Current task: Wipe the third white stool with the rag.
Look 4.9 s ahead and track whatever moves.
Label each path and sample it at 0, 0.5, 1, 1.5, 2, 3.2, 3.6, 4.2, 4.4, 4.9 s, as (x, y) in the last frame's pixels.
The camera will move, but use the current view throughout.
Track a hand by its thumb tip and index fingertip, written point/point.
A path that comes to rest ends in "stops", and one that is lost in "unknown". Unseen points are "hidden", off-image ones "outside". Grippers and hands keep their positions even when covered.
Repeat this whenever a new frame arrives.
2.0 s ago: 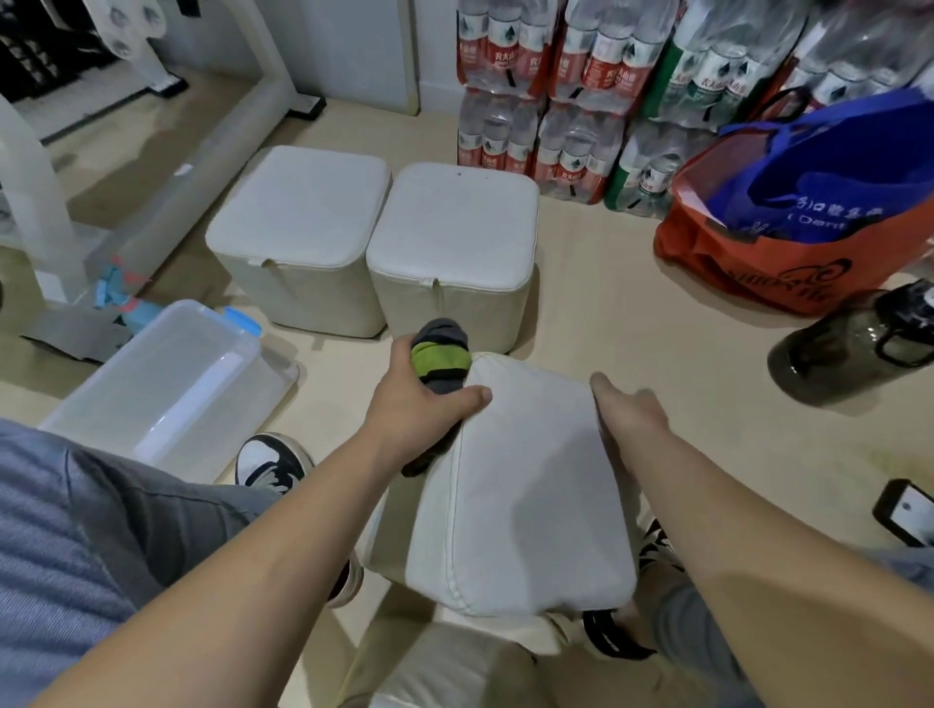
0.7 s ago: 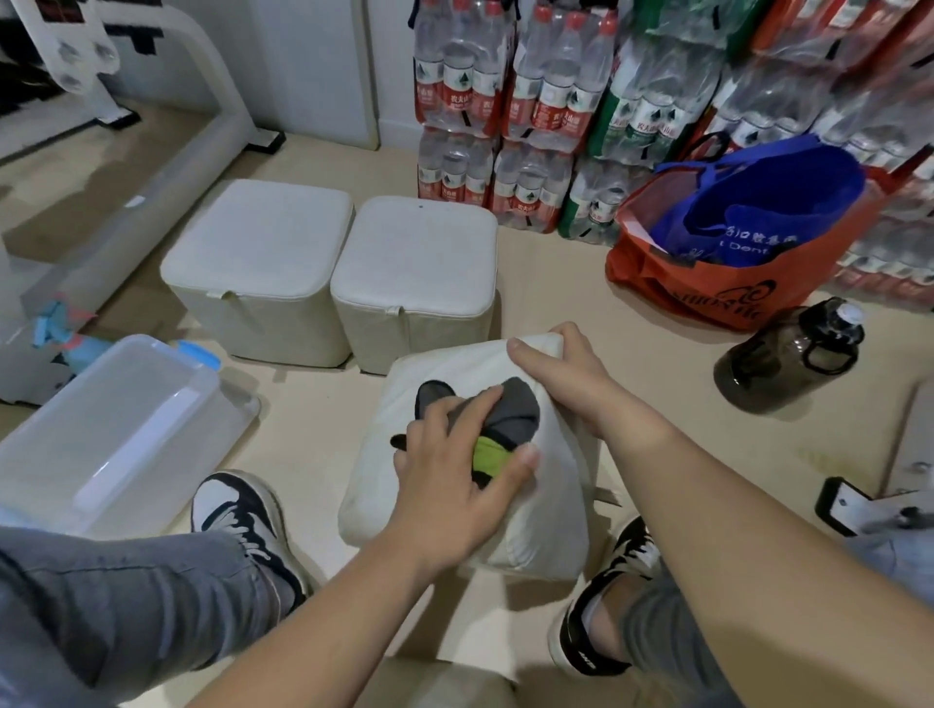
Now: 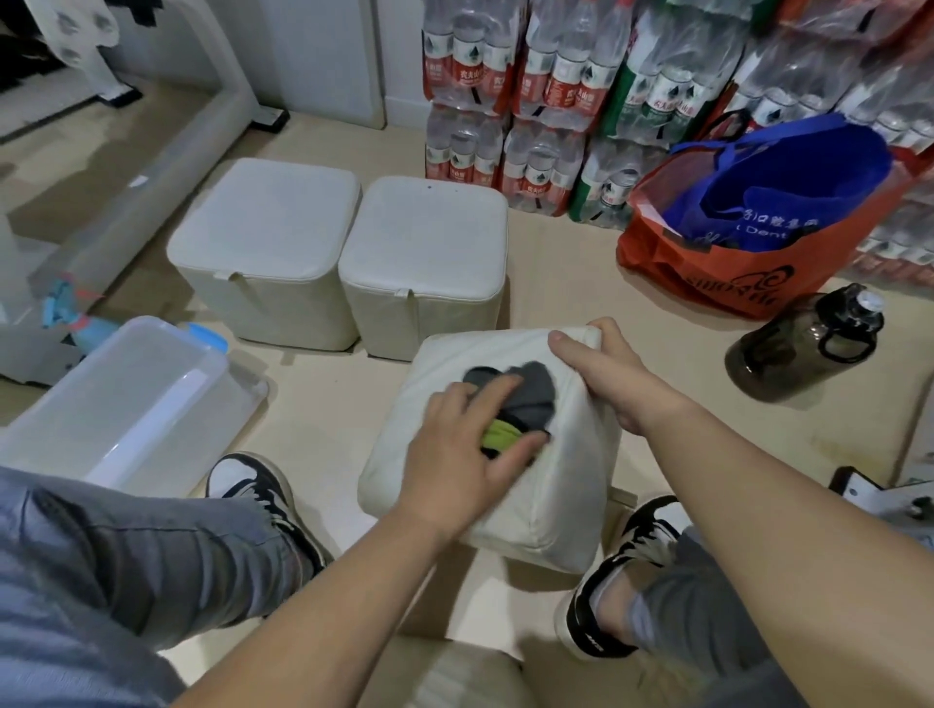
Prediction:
white cube stool: (493, 450) (482, 448) (503, 449) (500, 442) (505, 441) (471, 462) (473, 475) (511, 455) (508, 456) (460, 465)
gray and green rag: (508, 410) (540, 423) (477, 396) (399, 392) (423, 385) (359, 407) (417, 340) (404, 421) (353, 426) (346, 419)
left hand: (542, 431)/(516, 372) (576, 445)/(548, 382) (484, 375)/(453, 331) (424, 402)/(391, 364) (445, 395)/(412, 357) (368, 372)/(331, 355) (437, 348)/(408, 305) (425, 439)/(395, 391) (365, 406)/(332, 389) (362, 383)/(323, 360)
right hand: (549, 332)/(572, 344) (537, 332)/(562, 341) (545, 329)/(568, 337) (534, 323)/(557, 331) (534, 315)/(559, 324) (509, 320)/(526, 348) (521, 335)/(517, 356) (580, 315)/(576, 334) (580, 319)/(574, 334) (522, 328)/(514, 347)

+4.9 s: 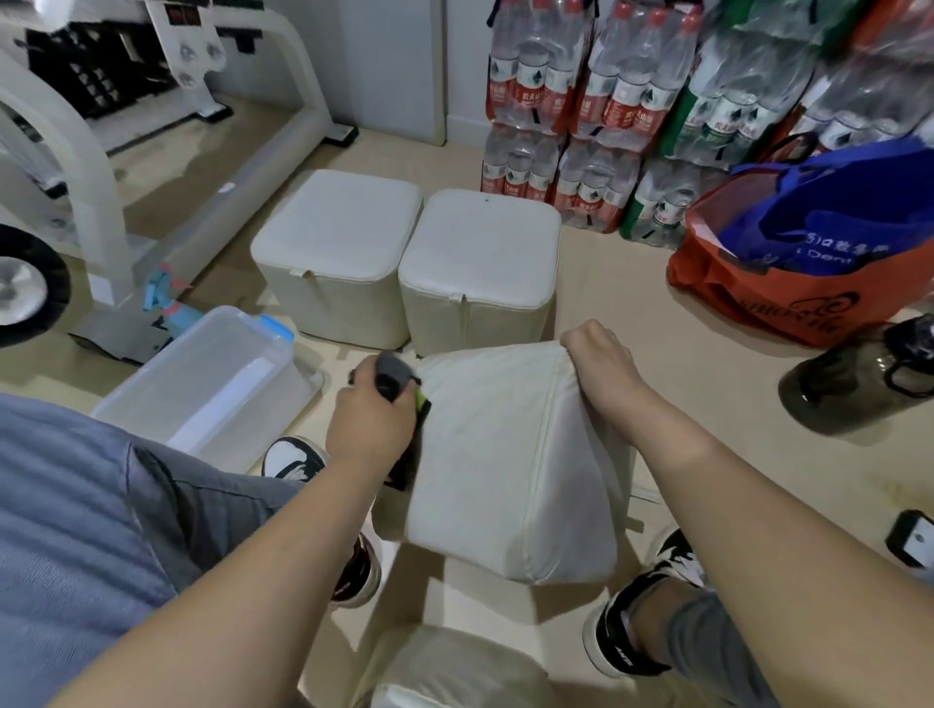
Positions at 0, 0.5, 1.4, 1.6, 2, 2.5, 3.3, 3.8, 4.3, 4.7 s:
white cube stool: (504, 460) (516, 464) (529, 454) (545, 461) (555, 471) (554, 459) (540, 475) (535, 476) (531, 474) (523, 470)
gray and green rag: (400, 407) (494, 336) (495, 471) (469, 402) (443, 431) (456, 414) (542, 394) (555, 390) (569, 349) (451, 374)
left hand: (417, 375)/(383, 352) (552, 358)/(489, 304) (526, 462)/(500, 437) (503, 397)/(467, 367) (468, 426)/(435, 399) (478, 406)/(445, 387) (568, 394)/(540, 349) (574, 407)/(554, 350) (586, 363)/(565, 328) (469, 358)/(451, 338)
right hand: (572, 333)/(562, 351) (621, 328)/(607, 332) (546, 331)/(563, 342) (546, 326)/(550, 333) (578, 350)/(591, 357) (571, 333)/(584, 340) (561, 341)/(565, 348) (557, 343)/(566, 350) (582, 317)/(558, 336) (553, 342)/(562, 356)

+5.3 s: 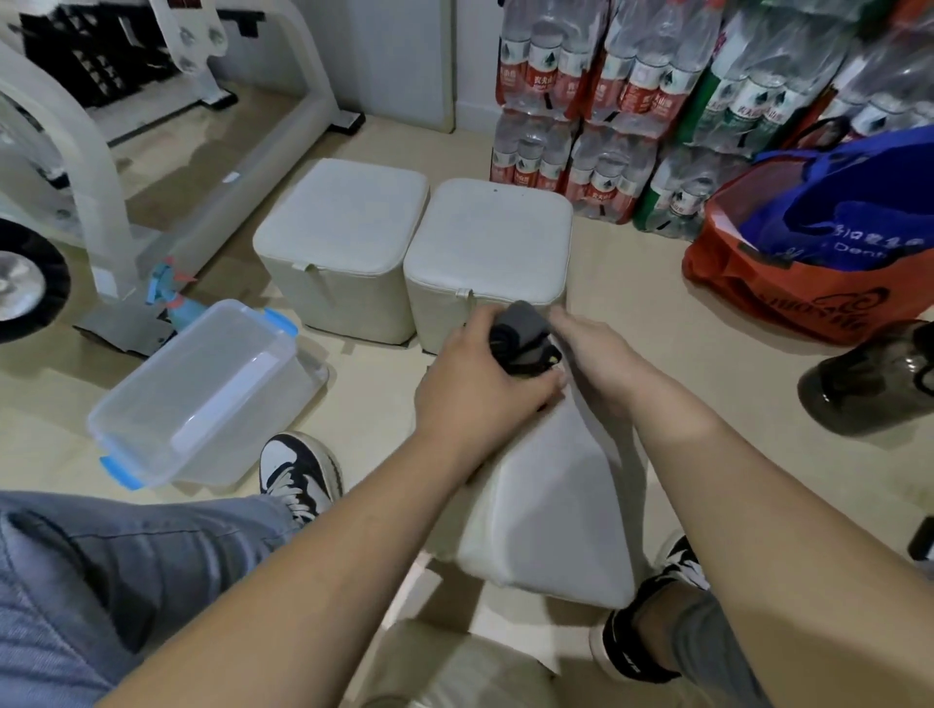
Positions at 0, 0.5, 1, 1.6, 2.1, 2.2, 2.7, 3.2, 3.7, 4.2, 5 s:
white cube stool: (540, 474) (530, 501) (554, 488) (548, 509) (538, 507) (533, 502) (523, 501) (550, 511) (522, 458) (649, 377) (655, 295)
gray and green rag: (522, 343) (460, 396) (425, 419) (447, 416) (486, 384) (421, 409) (439, 418) (538, 408) (410, 404) (584, 471) (646, 379)
left hand: (569, 368)/(519, 314) (493, 425)/(485, 360) (480, 421)/(475, 387) (471, 399)/(445, 391) (498, 375)/(483, 352) (429, 397)/(407, 387) (455, 417)/(437, 416) (581, 469)/(519, 388) (438, 372)/(412, 392) (593, 432)/(589, 430) (650, 320)/(638, 351)
right hand: (550, 305)/(529, 342) (589, 423)/(604, 440) (589, 368)/(605, 388) (608, 376)/(594, 392) (640, 376)/(596, 398) (638, 369)/(592, 393) (594, 363)/(565, 383) (621, 339)/(589, 357) (623, 382)/(588, 442) (658, 286)/(674, 287) (700, 299)/(743, 277)

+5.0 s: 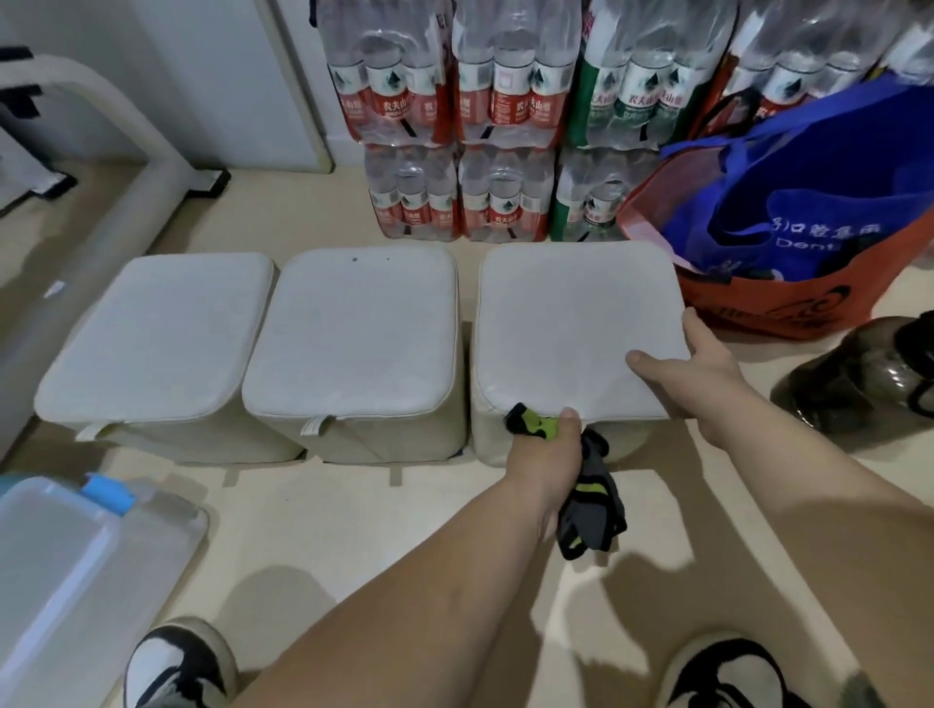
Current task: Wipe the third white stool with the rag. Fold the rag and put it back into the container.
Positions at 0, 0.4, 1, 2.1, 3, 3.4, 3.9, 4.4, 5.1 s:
white cube stool: (579, 347) (577, 345) (546, 372) stops
gray and green rag: (581, 482) (542, 496) (22, 428) (27, 414) (209, 302) (51, 463) (326, 323) (333, 368) (370, 376)
left hand: (569, 405)/(568, 436) (556, 422)/(557, 451) (86, 357)/(90, 353) (25, 159)/(119, 193) (78, 249)/(129, 280) outside (195, 207)/(217, 207) (231, 344)/(216, 352) (283, 375)/(280, 342)
right hand: (629, 358)/(677, 313) (623, 354)/(667, 293) outside/(18, 339) outside/(144, 245) (261, 61)/(236, 103) (334, 210)/(341, 234) (405, 188)/(411, 186) (452, 332)/(447, 312) (426, 312)/(447, 301)

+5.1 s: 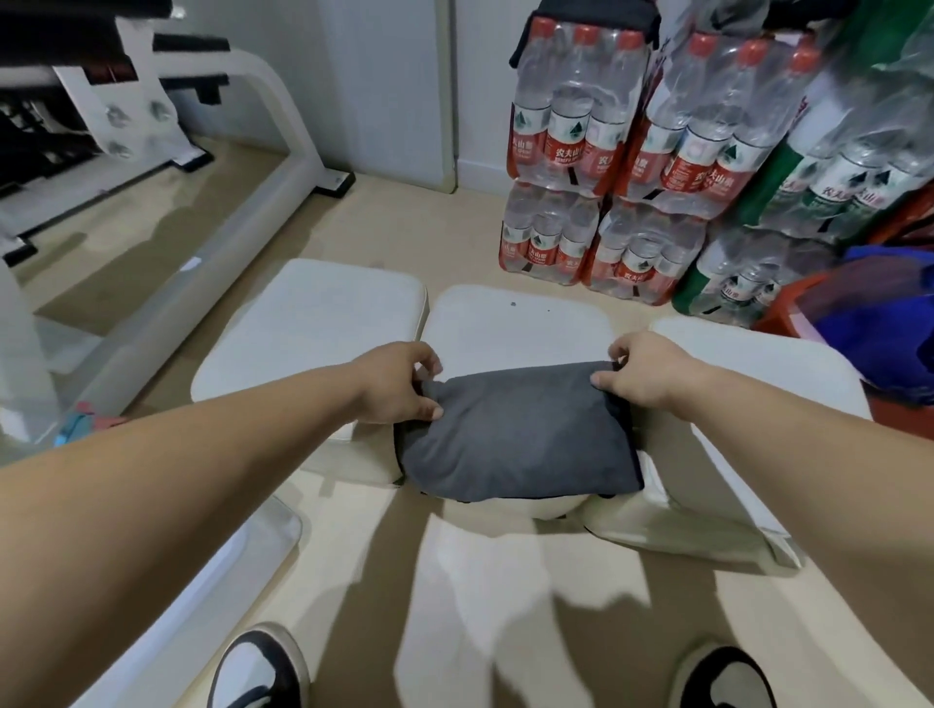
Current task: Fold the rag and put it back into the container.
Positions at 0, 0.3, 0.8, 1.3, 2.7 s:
gray and green rag: (521, 432) (515, 428) (315, 410) (281, 504) (189, 565)
left hand: (440, 415)/(435, 377) (400, 453)/(374, 441) (104, 268)/(126, 289) (265, 393)/(284, 404) (146, 578)/(136, 570)
right hand: (588, 377)/(608, 368) (602, 346)/(608, 359) (518, 237)/(530, 269) (246, 358)/(288, 373) (175, 482)/(179, 502)

